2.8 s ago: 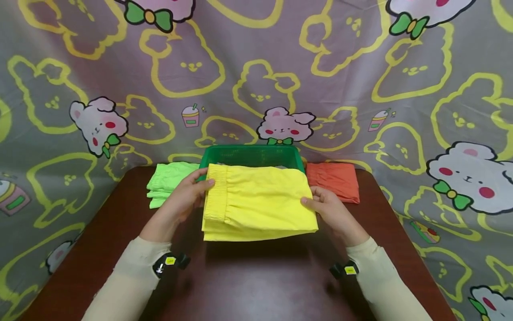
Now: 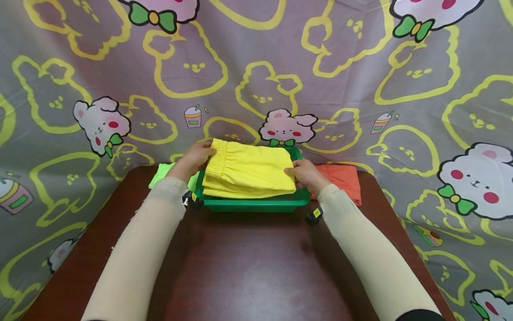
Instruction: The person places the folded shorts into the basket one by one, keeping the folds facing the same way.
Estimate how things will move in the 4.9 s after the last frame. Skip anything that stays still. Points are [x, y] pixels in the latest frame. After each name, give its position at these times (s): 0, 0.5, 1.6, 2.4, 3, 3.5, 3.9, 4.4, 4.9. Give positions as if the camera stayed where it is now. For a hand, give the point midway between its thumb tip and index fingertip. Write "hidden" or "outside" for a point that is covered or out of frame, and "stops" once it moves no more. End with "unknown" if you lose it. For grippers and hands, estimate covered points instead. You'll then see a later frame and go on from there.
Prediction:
left hand: [213, 145] [216, 149] [220, 154] [223, 155] [222, 156] [220, 157] [218, 160] [219, 163] [221, 167]
right hand: [285, 170] [286, 170] [288, 172] [290, 175] [287, 176] [285, 176] [283, 180] stops

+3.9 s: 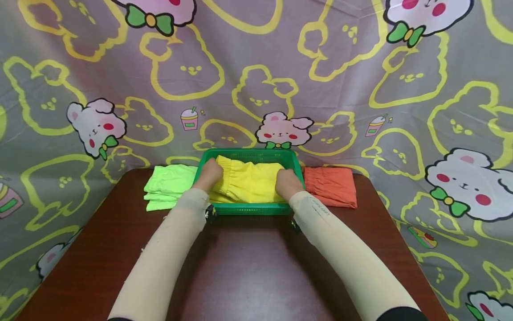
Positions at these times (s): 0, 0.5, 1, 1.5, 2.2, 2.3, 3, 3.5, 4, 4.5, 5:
left hand: [215, 163] [215, 165] [217, 169] [218, 171] [213, 173] [214, 169] [222, 175] [227, 183] [246, 199] [259, 219] [278, 238]
right hand: [280, 182] [281, 187] [281, 186] [281, 187] [275, 182] [274, 182] [272, 183] [278, 185] [290, 186] [305, 188] [321, 188]

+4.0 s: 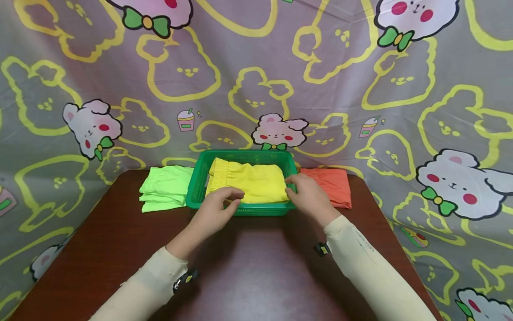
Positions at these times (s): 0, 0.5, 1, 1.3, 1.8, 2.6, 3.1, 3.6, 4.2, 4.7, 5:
folded orange shorts: [327, 185] [327, 185] [327, 185] [327, 185] [327, 185] [327, 185] [328, 193] [329, 194] [331, 200] stops
left hand: [243, 199] [255, 218] [274, 237] [279, 239] [296, 235] [314, 239] [315, 235] [317, 223] [320, 211] [320, 209] [318, 214]
right hand: [285, 187] [301, 188] [316, 188] [323, 189] [329, 190] [331, 197] [334, 204] [334, 205] [335, 212] [337, 216] [336, 218]

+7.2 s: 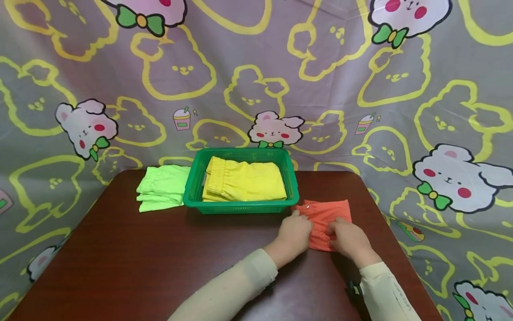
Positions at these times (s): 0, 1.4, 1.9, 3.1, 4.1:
folded orange shorts: [322, 224] [304, 239] [295, 240] [274, 240] [259, 241]
left hand: [306, 234] [288, 250] [278, 252] [257, 254] [242, 253]
right hand: [330, 241] [314, 259] [304, 260] [282, 259] [267, 257]

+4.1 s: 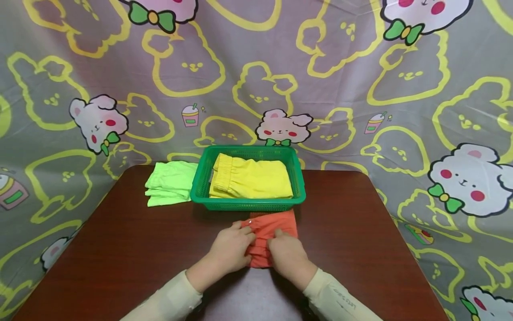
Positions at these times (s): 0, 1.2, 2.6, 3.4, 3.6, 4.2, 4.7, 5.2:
folded orange shorts: [265, 238] [253, 237] [253, 239] stops
left hand: [248, 250] [235, 251] [240, 237] [230, 225] [231, 224] [233, 226] [235, 228] [236, 230]
right hand: [273, 255] [260, 254] [257, 251] [275, 231] [280, 233] [279, 240] stops

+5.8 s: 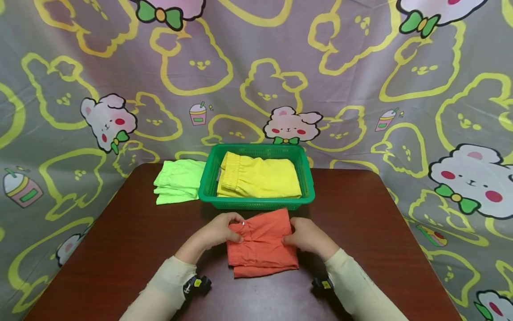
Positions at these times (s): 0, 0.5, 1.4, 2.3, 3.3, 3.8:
folded orange shorts: [263, 243] [262, 242] [262, 242] [261, 231] [260, 218] [257, 210]
left hand: [243, 234] [243, 229] [239, 225] [239, 214] [233, 200] [231, 191]
right hand: [284, 237] [283, 235] [283, 233] [285, 230] [286, 213] [284, 205]

